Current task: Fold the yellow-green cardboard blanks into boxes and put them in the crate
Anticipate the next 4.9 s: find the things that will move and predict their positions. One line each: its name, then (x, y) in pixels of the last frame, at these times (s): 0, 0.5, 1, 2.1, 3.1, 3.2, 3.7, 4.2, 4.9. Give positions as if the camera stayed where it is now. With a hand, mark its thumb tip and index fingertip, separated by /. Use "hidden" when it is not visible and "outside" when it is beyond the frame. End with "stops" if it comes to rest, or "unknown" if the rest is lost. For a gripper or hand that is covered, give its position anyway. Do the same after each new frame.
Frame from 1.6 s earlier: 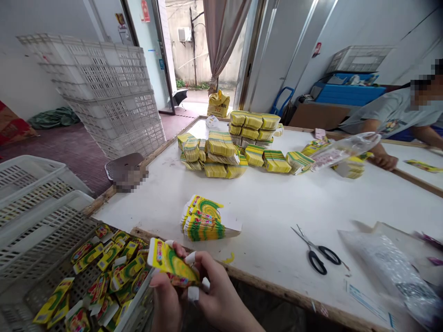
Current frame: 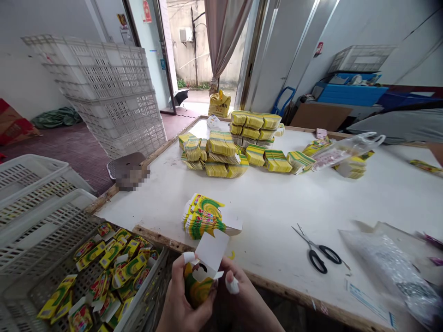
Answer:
yellow-green cardboard box: (201, 279) (211, 286) (204, 275) hidden hidden hidden hidden hidden hidden
yellow-green cardboard box: (208, 206) (208, 206) (208, 206) (207, 210) (188, 263) (191, 265) (194, 272) (212, 288) (212, 284)
left hand: (211, 284)/(195, 257) (208, 303)/(210, 268) (201, 286)/(202, 256) (166, 257)/(153, 243) (184, 266)/(184, 257) (180, 266)/(184, 255) (211, 276)/(197, 249) (219, 300)/(208, 260) (215, 298)/(210, 263)
right hand: (225, 269)/(206, 264) (208, 279)/(203, 266) (216, 276)/(205, 250) (222, 223)/(216, 208) (203, 269)/(204, 268) (211, 267)/(210, 273) (213, 278)/(202, 276) (222, 248)/(216, 260) (207, 279)/(203, 260)

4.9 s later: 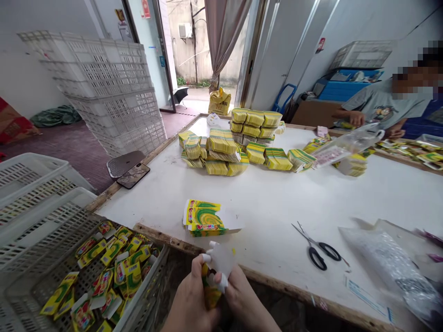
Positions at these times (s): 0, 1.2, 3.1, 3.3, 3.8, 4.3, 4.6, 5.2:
yellow-green cardboard box: (213, 281) (144, 243) hidden hidden hidden hidden hidden hidden
yellow-green cardboard box: (205, 215) (205, 215) (193, 258) (193, 253) (192, 263) (207, 271) (206, 267) (212, 278)
left hand: (216, 295)/(210, 260) (158, 251)/(135, 237) unknown
right hand: (208, 276)/(203, 257) (219, 229)/(217, 216) (192, 292)/(194, 255) (200, 283)/(202, 253) (212, 270)/(201, 274) (215, 265)/(211, 268) (227, 277)/(225, 252) (230, 267)/(216, 259)

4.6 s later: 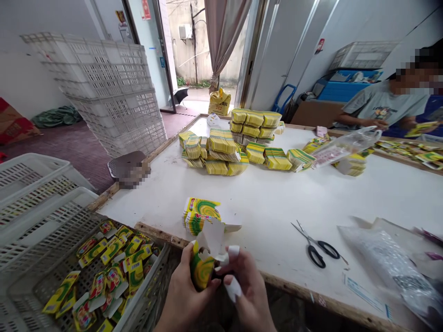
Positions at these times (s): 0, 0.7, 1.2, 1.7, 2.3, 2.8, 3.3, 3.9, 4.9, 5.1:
yellow-green cardboard box: (206, 264) (212, 274) (209, 273) (201, 273) (138, 244) hidden hidden hidden hidden hidden
yellow-green cardboard box: (204, 208) (204, 208) (204, 208) (204, 208) (205, 209) (197, 215) (178, 260) (203, 273) (206, 280) (202, 273)
left hand: (215, 279)/(199, 246) (217, 286)/(206, 251) (218, 292)/(210, 249) (204, 287)/(203, 257) (157, 250)/(135, 238) (170, 260)/(166, 240) unknown
right hand: (226, 273)/(224, 250) (229, 263)/(216, 257) (208, 280)/(201, 248) (214, 284)/(204, 270) (217, 225)/(215, 212) (212, 235)/(208, 215) (184, 290)/(190, 266) (206, 279)/(199, 282) (213, 253)/(207, 272) (227, 260)/(210, 259)

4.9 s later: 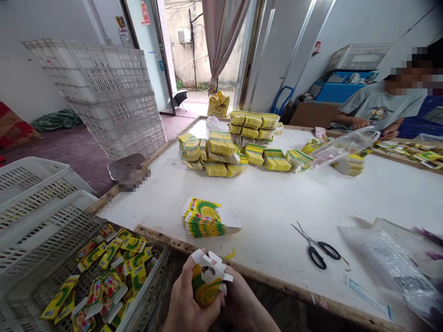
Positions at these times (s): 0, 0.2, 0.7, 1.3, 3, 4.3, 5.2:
yellow-green cardboard box: (207, 281) (203, 274) (212, 280) (203, 271) (128, 268) stops
yellow-green cardboard box: (205, 210) (205, 210) (205, 210) (205, 210) (181, 258) (206, 276) (210, 278)
left hand: (215, 285)/(200, 253) (213, 280)/(197, 252) (215, 291)/(208, 260) (202, 278)/(200, 254) (170, 263)/(188, 249) (213, 284)/(196, 250) (216, 290)/(209, 256)
right hand: (213, 254)/(208, 273) (228, 261)/(211, 260) (206, 267)/(206, 255) (215, 274)/(204, 246) (189, 290)/(196, 268) (217, 247)/(210, 263) (207, 273)/(201, 249)

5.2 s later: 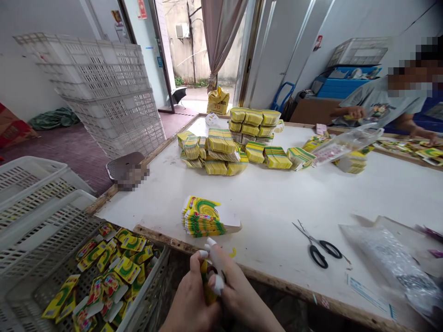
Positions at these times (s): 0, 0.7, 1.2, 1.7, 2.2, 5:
yellow-green cardboard box: (210, 281) (201, 274) (153, 253) hidden hidden hidden
yellow-green cardboard box: (205, 207) (205, 207) (204, 209) (196, 214) (170, 265) (206, 271)
left hand: (216, 293)/(209, 258) (207, 286)/(202, 254) (162, 260)/(144, 241) (182, 265)/(174, 243) (146, 279)/(184, 246) (206, 283)/(201, 263)
right hand: (207, 276)/(201, 251) (211, 283)/(201, 274) (214, 232)/(212, 217) (216, 232)/(209, 213) (175, 302)/(186, 268) (209, 270)/(204, 260)

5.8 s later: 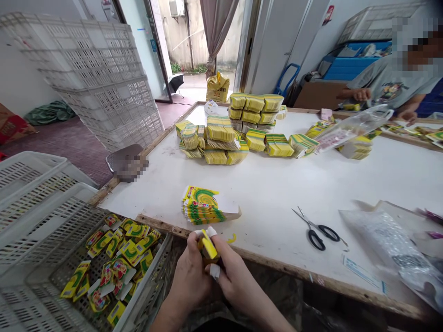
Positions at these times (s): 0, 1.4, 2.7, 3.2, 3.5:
yellow-green cardboard box: (209, 249) (199, 247) hidden hidden hidden
yellow-green cardboard box: (204, 197) (204, 197) (198, 244) (207, 256) (201, 247)
left hand: (208, 261)/(202, 235) (199, 257)/(194, 234) (183, 244)/(193, 234) (220, 281)/(215, 239) (214, 256)/(198, 233)
right hand: (209, 266)/(204, 233) (212, 253)/(203, 227) (203, 255)/(202, 244) (215, 259)/(204, 261) (223, 255)/(216, 250)

